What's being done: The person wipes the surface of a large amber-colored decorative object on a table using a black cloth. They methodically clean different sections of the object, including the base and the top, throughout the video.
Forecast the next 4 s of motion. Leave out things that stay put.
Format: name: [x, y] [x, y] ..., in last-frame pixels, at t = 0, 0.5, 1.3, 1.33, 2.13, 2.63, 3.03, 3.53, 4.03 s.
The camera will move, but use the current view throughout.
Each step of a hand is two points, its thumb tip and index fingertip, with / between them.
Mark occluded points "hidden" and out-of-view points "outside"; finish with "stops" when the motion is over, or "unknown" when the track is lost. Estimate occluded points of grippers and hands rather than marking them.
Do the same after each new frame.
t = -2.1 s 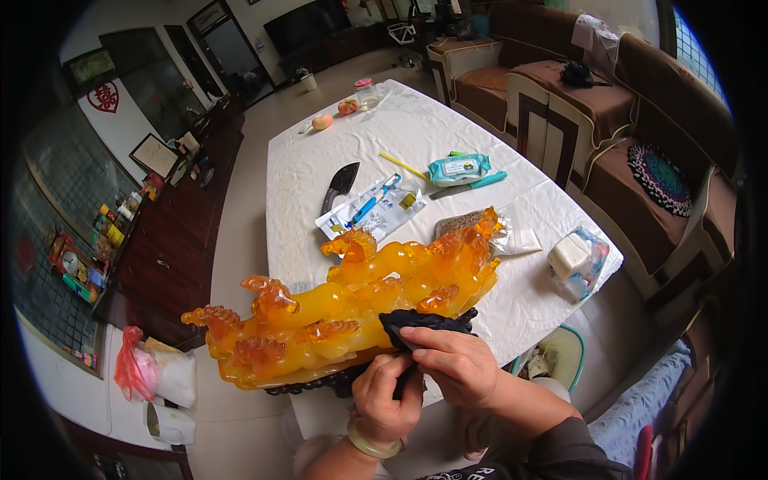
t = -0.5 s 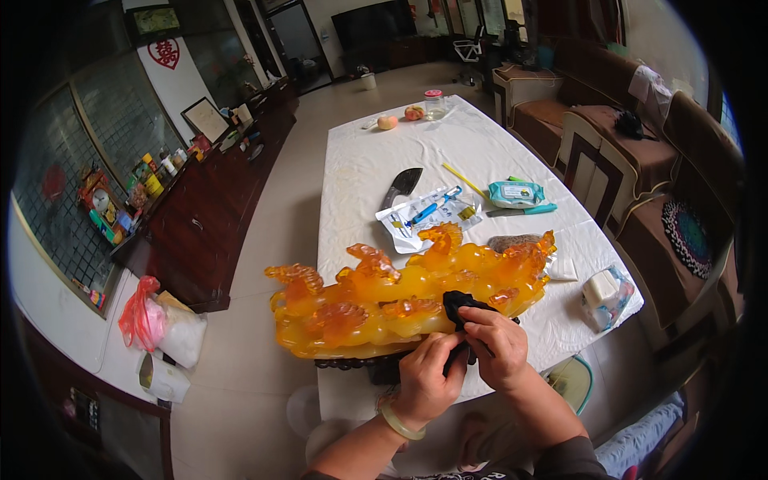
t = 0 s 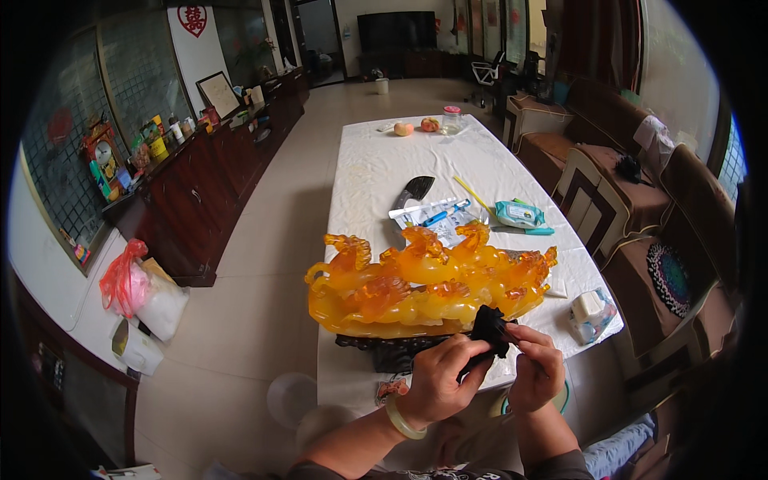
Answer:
black cloth: [487, 331] [439, 369] [376, 371] [371, 365] [327, 295] [318, 287] [351, 284] [353, 290] [328, 283]
thin metal pick tool: [511, 328] [472, 389] [397, 381] [390, 375] [346, 279] [339, 282] [345, 277] [353, 271] [360, 266]
left hand: [486, 360]/[488, 344] [444, 389]/[433, 345] [377, 375]/[359, 348] [372, 372]/[354, 346] [339, 307]/[326, 287] [316, 299]/[320, 282] [339, 301]/[338, 290] [340, 307]/[336, 299] [319, 290]/[323, 282]
right hand: [524, 350]/[521, 347] [472, 396]/[478, 394] [402, 396]/[402, 392] [400, 393]/[398, 389] [361, 286]/[358, 277] [350, 289]/[352, 278] [364, 284]/[362, 270] [359, 279]/[361, 271] [364, 265]/[368, 260]

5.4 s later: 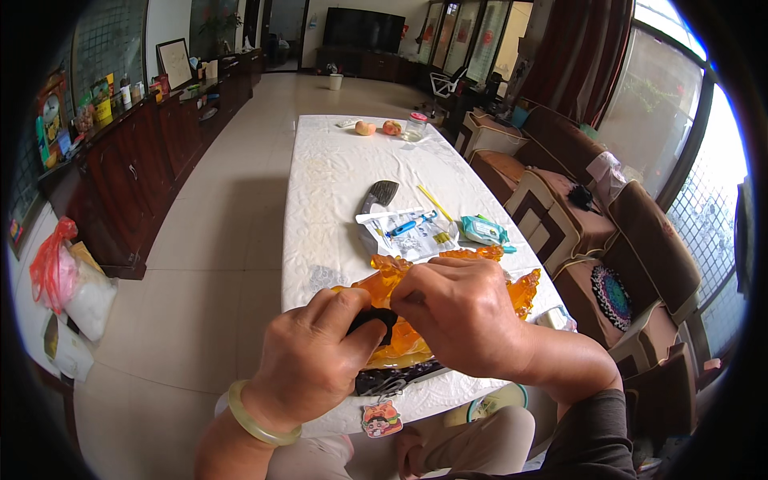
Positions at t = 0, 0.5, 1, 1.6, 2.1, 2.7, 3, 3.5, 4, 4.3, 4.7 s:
black cloth: [371, 322] [370, 323] [350, 328] [356, 333] [343, 332] [354, 334] [351, 334] [355, 334] [347, 336] [355, 338] [340, 344]
thin metal pick tool: hidden [420, 299] [405, 305] [403, 309] [401, 313] [407, 312] [410, 311] [395, 307] [400, 299] [389, 298] [393, 305]
left hand: [359, 334]/[376, 325] [354, 335]/[360, 333] [331, 330]/[345, 323] [341, 342]/[349, 333] [323, 338]/[334, 333] [340, 342]/[348, 333] [332, 339]/[339, 335] [336, 342]/[345, 336] [314, 345]/[331, 340] [328, 345]/[338, 340] [306, 344]/[326, 342]
right hand: [400, 306]/[410, 299] [398, 307]/[409, 303] [393, 310]/[405, 303] [382, 315]/[390, 310] [387, 319]/[399, 314] [373, 325]/[381, 318] [387, 319]/[397, 316] [383, 315]/[397, 309] [383, 309]/[395, 302] [376, 308]/[384, 302] [383, 309]/[389, 303]

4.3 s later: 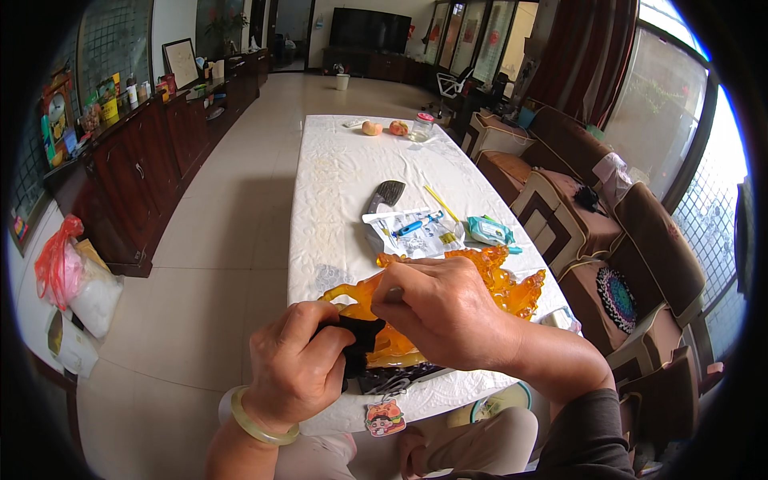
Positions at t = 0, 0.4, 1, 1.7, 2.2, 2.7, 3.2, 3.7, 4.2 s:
black cloth: [359, 336] [345, 342] [371, 328] [384, 325] [382, 323] [377, 319] [374, 320] [387, 317] [369, 332]
thin metal pick tool: [394, 296] [397, 304] [409, 302] [422, 301] [407, 305] hidden hidden hidden hidden
left hand: [332, 342]/[342, 338] [310, 341]/[331, 339] [344, 335]/[360, 325] [358, 345]/[369, 339] [361, 340]/[363, 330] [357, 346]/[371, 329] [359, 347]/[362, 328] [366, 335]/[374, 324] [346, 340]/[355, 334]
right hand: [380, 306]/[388, 300] [387, 307]/[393, 301] [401, 302]/[418, 298] [409, 309]/[418, 304] [418, 311]/[423, 310] [414, 355]/[402, 343] [375, 372]/[379, 357] [380, 364]/[389, 357] [373, 371]/[379, 357]

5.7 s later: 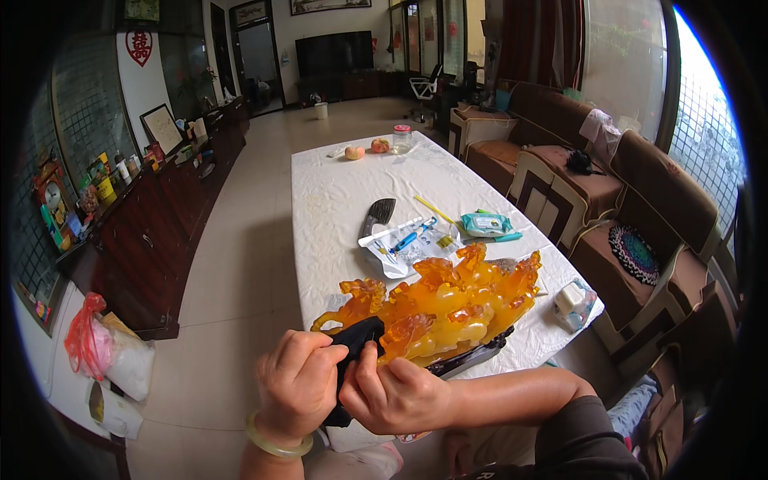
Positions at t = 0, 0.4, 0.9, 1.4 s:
left hand: [328, 355]/[338, 351] [350, 357]/[350, 354] [341, 359]/[348, 355] [326, 361]/[334, 358]

